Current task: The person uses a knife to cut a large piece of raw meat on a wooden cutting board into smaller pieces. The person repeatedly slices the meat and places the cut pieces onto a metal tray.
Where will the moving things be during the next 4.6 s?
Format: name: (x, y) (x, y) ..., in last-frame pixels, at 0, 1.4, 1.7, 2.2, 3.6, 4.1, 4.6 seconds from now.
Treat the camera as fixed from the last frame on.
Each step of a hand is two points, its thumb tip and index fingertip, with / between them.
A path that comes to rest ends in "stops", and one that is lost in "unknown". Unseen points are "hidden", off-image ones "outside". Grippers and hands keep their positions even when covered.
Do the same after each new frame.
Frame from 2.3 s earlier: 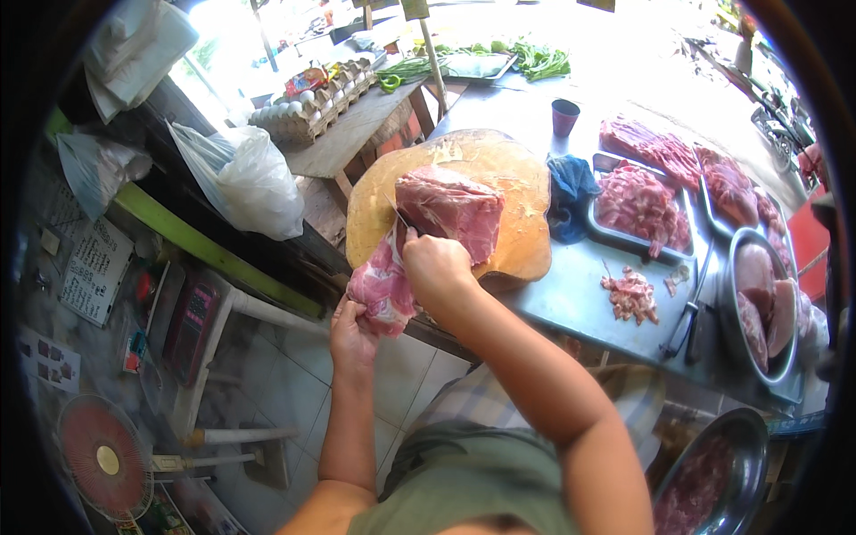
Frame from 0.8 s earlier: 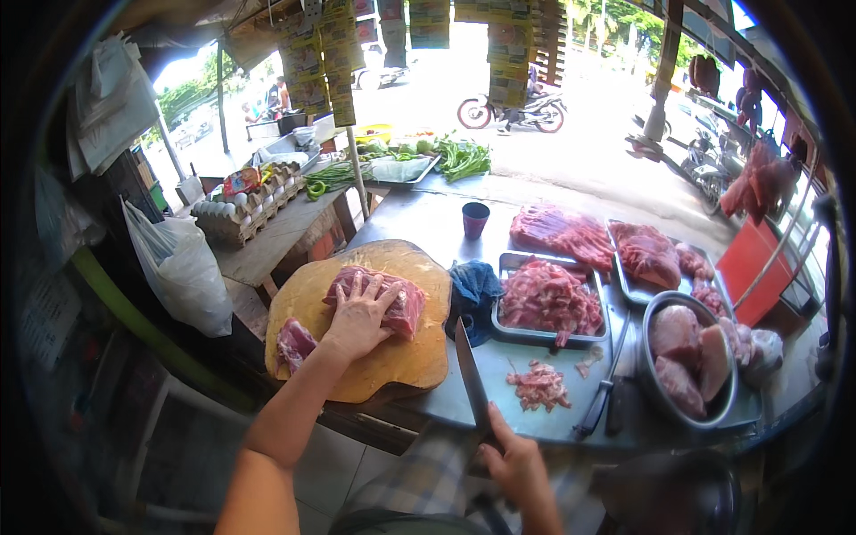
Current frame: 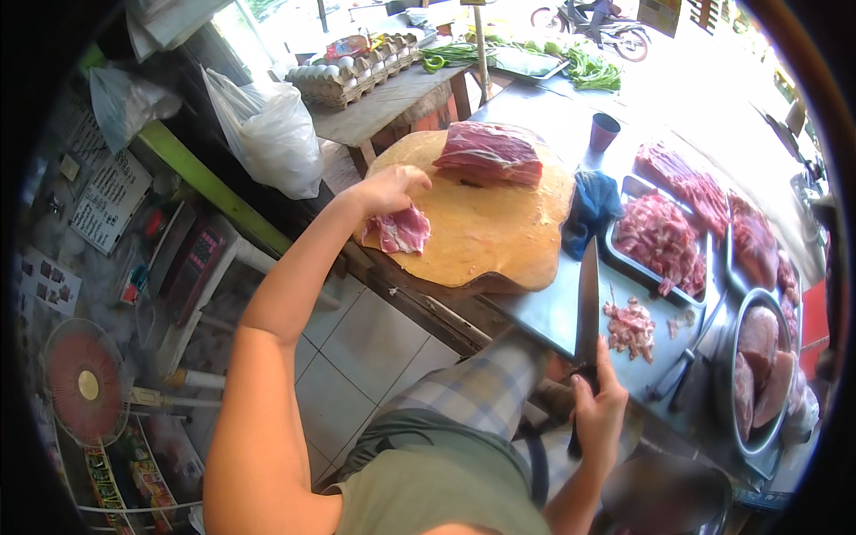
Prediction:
thin slice of raw meat: (401, 229) (506, 229) (493, 229) (488, 241) (520, 252) (536, 254) (524, 247)
left hand: (407, 198)/(425, 189) (489, 264)/(490, 247) (498, 272)/(492, 263) (475, 230)/(483, 214) (492, 242)/(492, 224) (539, 230)/(554, 218) (496, 256)/(493, 226)
right hand: (579, 384)/(600, 338) (567, 390)/(592, 345) (567, 392)/(593, 347) (562, 391)/(589, 349) (555, 386)/(585, 340) (552, 380)/(585, 338) (560, 373)/(587, 328)

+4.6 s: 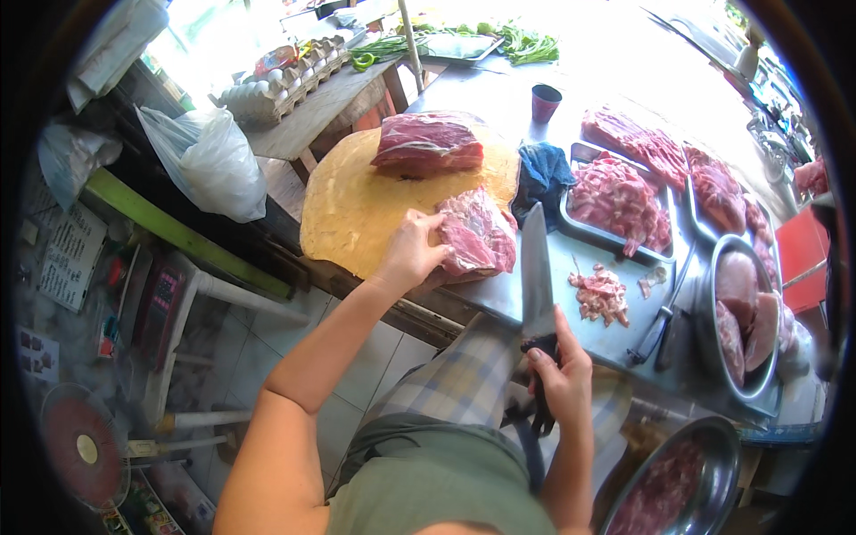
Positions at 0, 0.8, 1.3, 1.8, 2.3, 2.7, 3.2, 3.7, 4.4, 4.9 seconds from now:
large kitchen knife with black handle: (538, 292) (484, 269) (475, 270) (470, 263) (467, 283) (459, 260) (546, 287) (568, 292) (576, 299) (536, 278)
thin slice of raw meat: (475, 233) (488, 234) (484, 234) (480, 233) (476, 233) (471, 231) (471, 227) (474, 227) (507, 179) (452, 219)
left hand: (449, 246)/(442, 216) (466, 231)/(433, 195) (457, 232)/(426, 195) (455, 233)/(425, 193) (451, 231)/(422, 191) (420, 231)/(403, 199) (472, 271)/(486, 243) (456, 267)/(477, 251) (491, 161)/(502, 159) (402, 237)/(404, 220)
right hand: (533, 354)/(554, 304) (498, 315)/(500, 273) (483, 311)/(488, 271) (480, 302)/(483, 263) (478, 321)/(479, 278) (479, 328)/(485, 273) (539, 343)/(562, 299) (557, 348)/(581, 307) (566, 352)/(588, 309) (532, 343)/(549, 295)

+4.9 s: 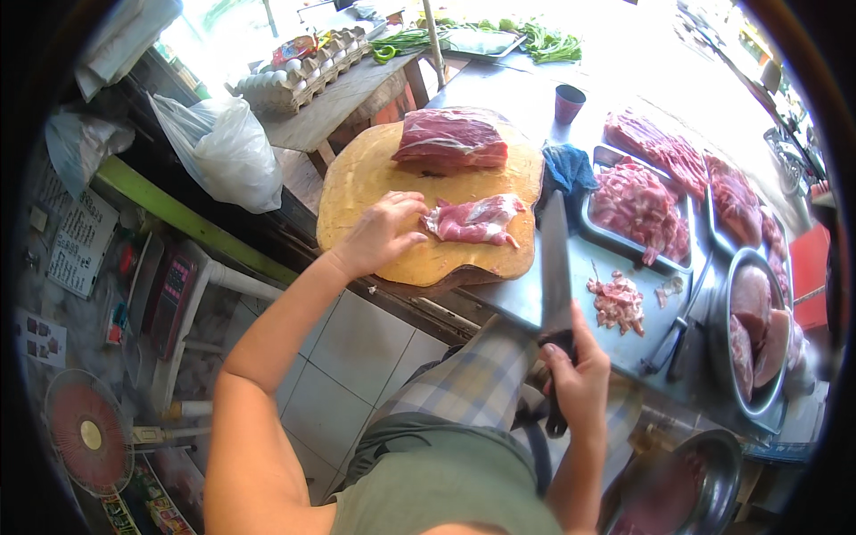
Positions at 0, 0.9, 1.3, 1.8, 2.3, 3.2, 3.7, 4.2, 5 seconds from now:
large kitchen knife with black handle: (556, 284) (496, 255) (459, 254) (452, 257) (425, 206) (465, 252) (449, 216) (480, 256) (474, 229)
left hand: (422, 235)/(425, 218) (432, 239)/(431, 229) (433, 243)/(425, 230) (429, 245)/(429, 232) (427, 242)/(427, 235) (440, 237)/(441, 225) (442, 233)/(442, 227) (444, 236)/(438, 219) (459, 239)/(457, 231)
right hand: (549, 350)/(569, 301) (513, 332)/(519, 274) (483, 337)/(485, 280) (483, 337)/(479, 285) (456, 284)/(451, 235) (493, 334)/(490, 281) (479, 297)/(475, 247) (503, 336)/(501, 282) (497, 298)/(491, 249)

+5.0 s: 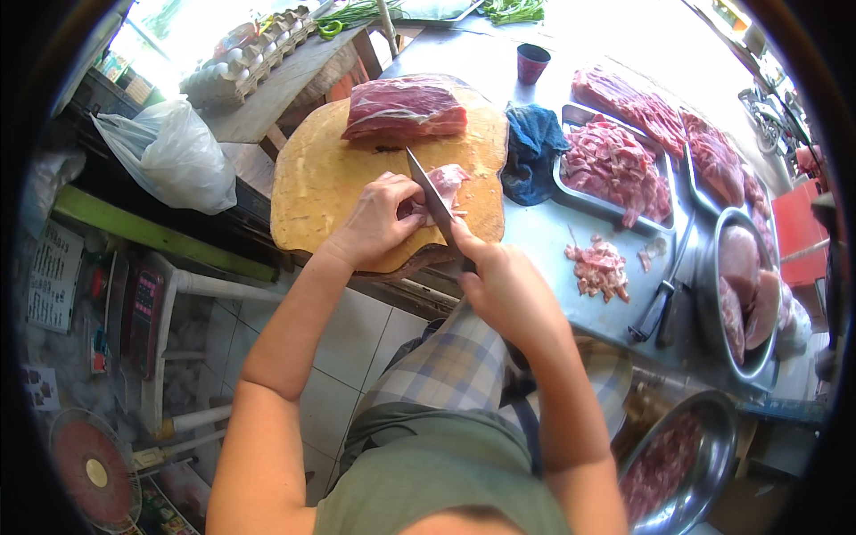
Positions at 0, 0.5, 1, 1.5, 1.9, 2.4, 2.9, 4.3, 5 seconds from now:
large kitchen knife with black handle: (436, 205) (447, 234) (463, 219) (458, 206) (461, 217) (448, 204) (495, 224) (511, 231) (521, 239)
thin slice of raw meat: (439, 193) (437, 196) (444, 194) (443, 195) (450, 207) (444, 204) (403, 205) (372, 210) (372, 210)
left hand: (421, 216)/(418, 208) (410, 213)/(402, 203) (447, 211)/(440, 193) (444, 209)/(434, 196) (438, 211)/(431, 205) (416, 212)/(412, 208) (405, 198)/(409, 185) (440, 183)/(442, 172) (439, 173)/(438, 166)
right hand: (467, 277)/(456, 224) (482, 320)/(474, 264) (496, 296)/(486, 241) (496, 270)/(477, 219) (498, 283)/(479, 233) (488, 272)/(473, 224) (515, 306)/(518, 243) (526, 307)/(532, 251) (533, 317)/(542, 263)

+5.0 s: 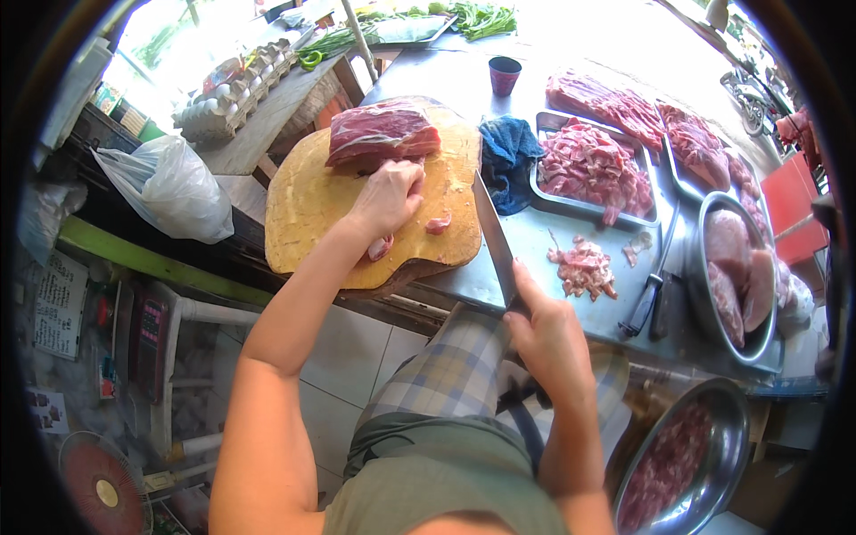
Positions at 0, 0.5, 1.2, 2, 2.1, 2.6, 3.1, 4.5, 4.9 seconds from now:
large kitchen knife with black handle: (498, 246) (492, 245) (504, 247) (462, 233) (462, 229) (466, 225) (456, 221) (425, 207) (466, 235)
left hand: (419, 191)/(417, 185) (436, 238)/(441, 231) (435, 203)/(433, 199) (438, 219)/(437, 210) (437, 220)/(437, 210) (438, 220)/(437, 211) (432, 230)/(430, 224) (420, 214)/(417, 208) (365, 219)/(350, 197)
right hand: (515, 321)/(520, 267) (512, 316)/(518, 260) (521, 322)/(529, 268) (511, 291)/(487, 244) (519, 288)/(489, 242) (520, 279)/(488, 233) (512, 285)/(486, 241) (468, 262)/(447, 220) (498, 281)/(485, 229)

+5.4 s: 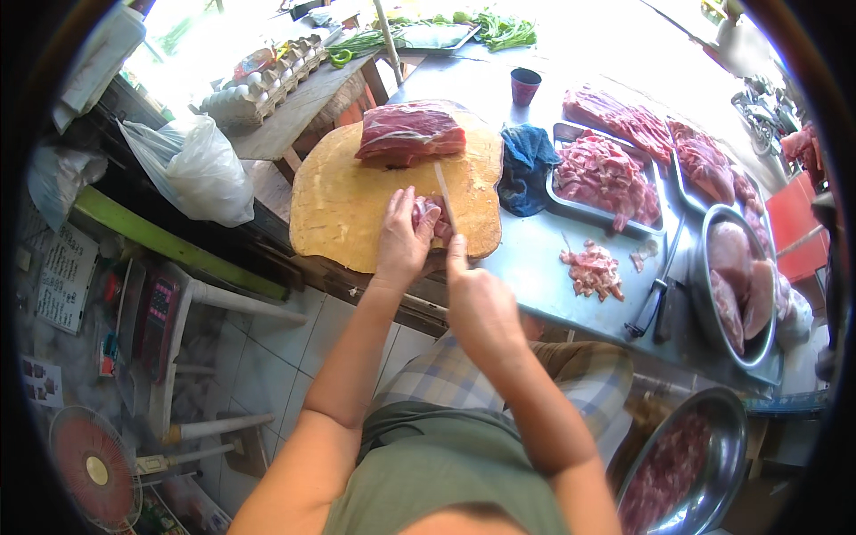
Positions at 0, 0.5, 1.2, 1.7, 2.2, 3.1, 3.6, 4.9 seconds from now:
large kitchen knife with black handle: (447, 207) (447, 196) (615, 322) (609, 313) (594, 317) (520, 301) (511, 304) (530, 330)
large block of raw meat: (411, 134) (411, 134) (411, 134) (411, 134) (421, 134) (439, 161) (434, 164) (441, 168)
thin slice of raw meat: (429, 218) (389, 196) (606, 135) hidden hidden hidden hidden hidden
left hand: (436, 209)/(405, 188) (354, 184)/(375, 168) (591, 116)/(600, 118) (632, 175)/(625, 151) (468, 107)/(452, 101) (425, 134)/(405, 148) (439, 120)/(431, 123) (453, 117)/(433, 118)
right hand: (464, 292)/(470, 240) (457, 273)/(471, 204) (590, 360)/(618, 332) (588, 355)/(618, 324) (573, 364)/(605, 328) (511, 364)/(535, 317) (498, 361)/(517, 328) (510, 385)/(530, 353)

